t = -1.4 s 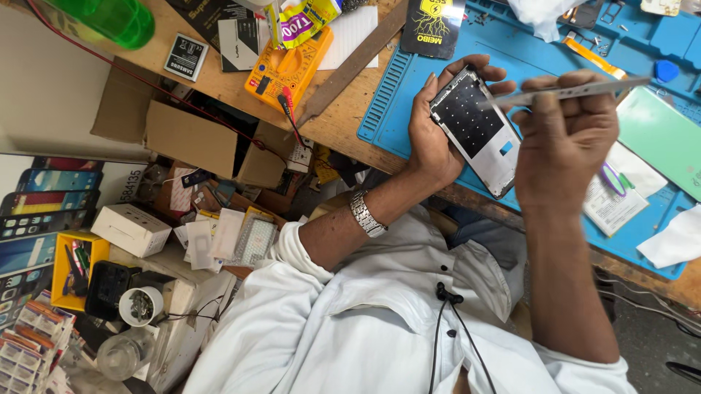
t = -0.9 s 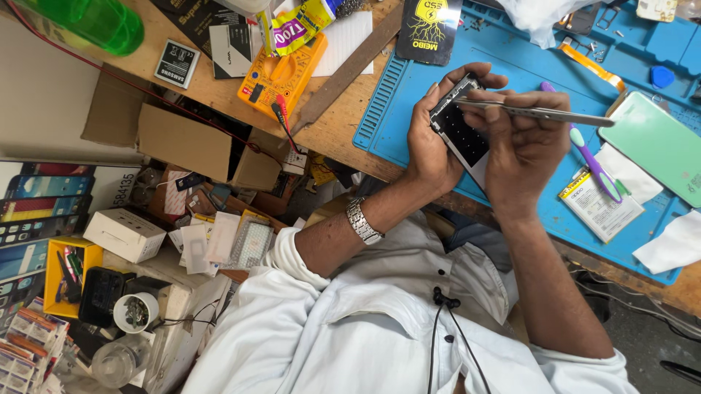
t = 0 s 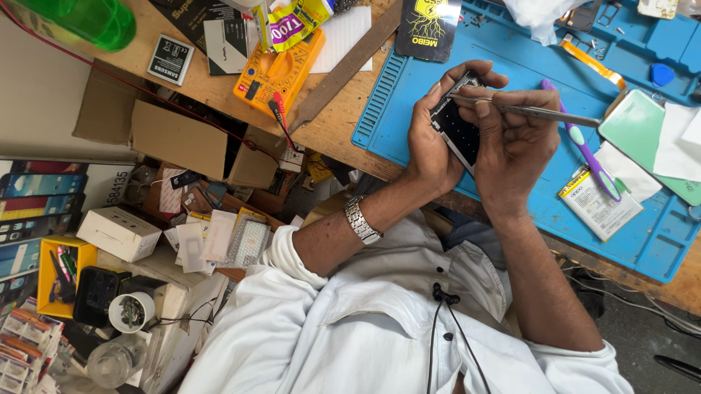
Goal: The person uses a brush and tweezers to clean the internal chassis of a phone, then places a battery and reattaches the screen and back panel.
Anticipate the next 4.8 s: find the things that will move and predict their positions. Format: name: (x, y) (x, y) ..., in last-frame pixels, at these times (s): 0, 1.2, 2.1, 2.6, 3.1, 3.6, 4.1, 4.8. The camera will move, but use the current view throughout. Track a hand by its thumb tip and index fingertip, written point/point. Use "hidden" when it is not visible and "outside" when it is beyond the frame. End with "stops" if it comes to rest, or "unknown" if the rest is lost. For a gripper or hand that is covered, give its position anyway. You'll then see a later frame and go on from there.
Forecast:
phone chassis: (462, 125) (461, 125) (462, 124) (476, 139) (473, 134) (478, 134) (457, 132) (460, 146)
metal tweezers: (527, 111) (522, 114) (532, 110) (590, 101) (535, 146) stops
purple toothbrush: (580, 140) (580, 140) (580, 140) (580, 140) (580, 124) (530, 102) (562, 144) (562, 144)
phone screen with green backing film: (648, 142) (648, 142) (648, 142) (648, 142) (648, 142) (648, 142) (648, 142) (665, 151)
left hand: (437, 80)/(482, 79) (437, 81)/(485, 76) (435, 80)/(484, 74) (427, 78)/(476, 73) (396, 76)/(449, 85) (402, 74)/(457, 83) (367, 86)/(430, 70) (378, 82)/(446, 74)
right hand: (485, 99)/(502, 101) (482, 99)/(499, 102) (486, 95)/(504, 96) (543, 114)/(568, 90) (589, 136)/(592, 124) (541, 124)/(529, 97) (617, 152)/(642, 126) (663, 213)/outside

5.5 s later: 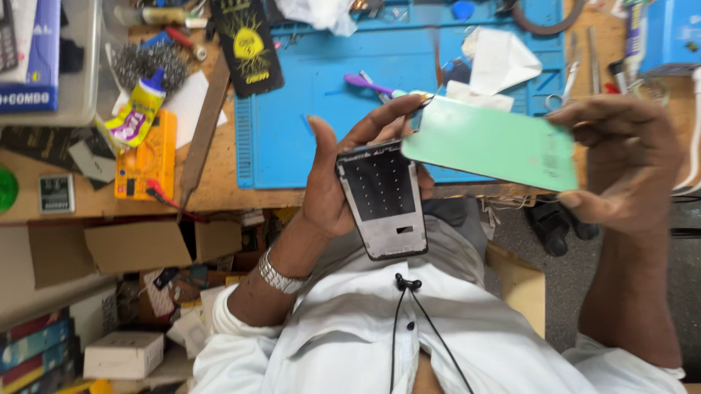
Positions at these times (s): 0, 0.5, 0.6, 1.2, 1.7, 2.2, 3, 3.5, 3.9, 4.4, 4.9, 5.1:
phone chassis: (382, 200) (384, 184) (383, 176) (300, 344) (323, 120) (324, 119) (346, 108) (348, 114) (358, 87) (314, 103) (356, 103) (360, 102)
purple toothbrush: (392, 92) (392, 92) (392, 92) (392, 92) (392, 92) (392, 92) (392, 92) (392, 92) (391, 82) (390, 73) hidden hidden
phone screen with green backing film: (491, 143) (467, 109) (458, 105) (467, 115) (480, 129) (474, 137) (318, 113) (313, 120) hidden hidden hidden hidden
left hand: (303, 115)/(412, 101) (305, 113)/(398, 91) (304, 112)/(389, 93) (343, 196)/(419, 160) (213, 130)/(266, 79) (218, 133)/(271, 82) (293, 105)/(303, 59) (252, 83)/(319, 45) (237, 74)/(301, 38) (248, 111)/(284, 69) (290, 102)/(332, 61) (300, 98)/(351, 65)
right hand: (563, 179)/(594, 95) (441, 137)/(465, 84) (437, 131)/(461, 79) (349, 167)/(366, 125) (508, 168)/(529, 74) (481, 168)/(491, 95) (376, 153)/(362, 62) (373, 168)/(362, 101) (407, 91)/(394, 87) (412, 91)/(401, 66) unknown

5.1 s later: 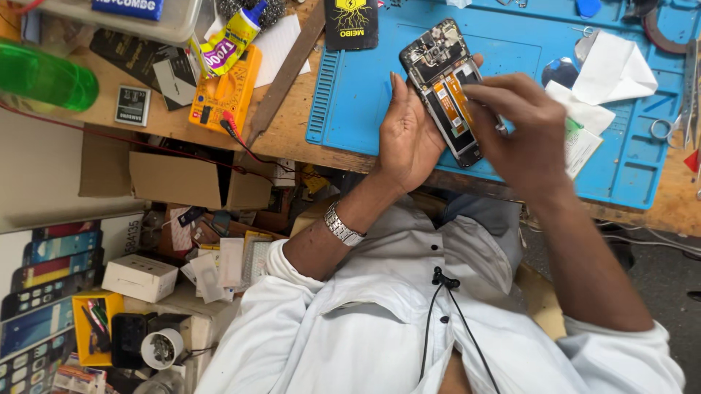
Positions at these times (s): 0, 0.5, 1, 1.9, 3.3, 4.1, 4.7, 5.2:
white and yellow phone battery: (579, 148) (579, 148) (579, 148) (579, 148) (555, 146) (513, 92) (462, 107) (467, 116)
left hand: (390, 75)/(448, 54) (387, 79)/(447, 58) (388, 78)/(450, 57) (391, 78)/(454, 55) (423, 103)/(437, 64) (411, 84)/(446, 65) (434, 96)/(443, 66) (457, 111)/(444, 64)
right hand: (479, 104)/(477, 92) (459, 96)/(444, 83) (448, 104)/(442, 82) (450, 104)/(445, 83) (550, 182)/(587, 121) (537, 96)/(542, 71) (477, 111)/(486, 82) (482, 68)/(489, 41)

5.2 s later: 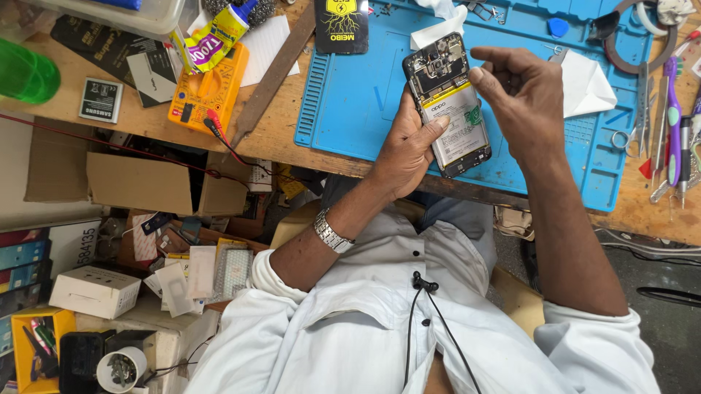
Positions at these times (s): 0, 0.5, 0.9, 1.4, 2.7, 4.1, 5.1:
phone chassis: (447, 105) (449, 106) (451, 105) (460, 90) outside (513, 7) (513, 8)
phone screen with green backing film: hidden hidden hidden hidden outside (508, 3) (509, 6)
white and yellow phone battery: (456, 124) (458, 125) (458, 125) (468, 110) hidden hidden hidden
left hand: (446, 119)/(432, 73) (447, 120)/(434, 74) (448, 121)/(438, 74) (458, 103)/(449, 56) outside outside outside
right hand: (470, 79)/(476, 53) (459, 79)/(468, 63) (460, 80)/(472, 65) (489, 62)/(492, 46) (523, 1)/outside (546, 7)/(541, 10) (545, 9)/(540, 12)

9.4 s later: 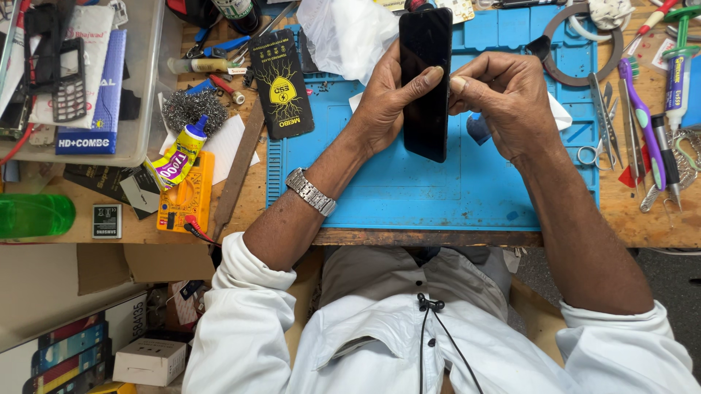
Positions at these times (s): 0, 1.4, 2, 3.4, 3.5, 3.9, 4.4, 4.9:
phone chassis: (429, 85) (427, 87) (416, 48) (423, 87) (402, 84) (411, 68) (402, 63) (397, 57)
phone screen with green backing film: (425, 84) (423, 86) (415, 46) (422, 90) (401, 88) (410, 71) (400, 66) (395, 59)
left hand: (433, 79)/(434, 44) (432, 81)/(430, 45) (414, 43)/(411, 13) (405, 85)/(405, 70) (398, 83)/(398, 69) (417, 77)/(404, 63) (395, 70)/(377, 42) (390, 50)/(368, 7)

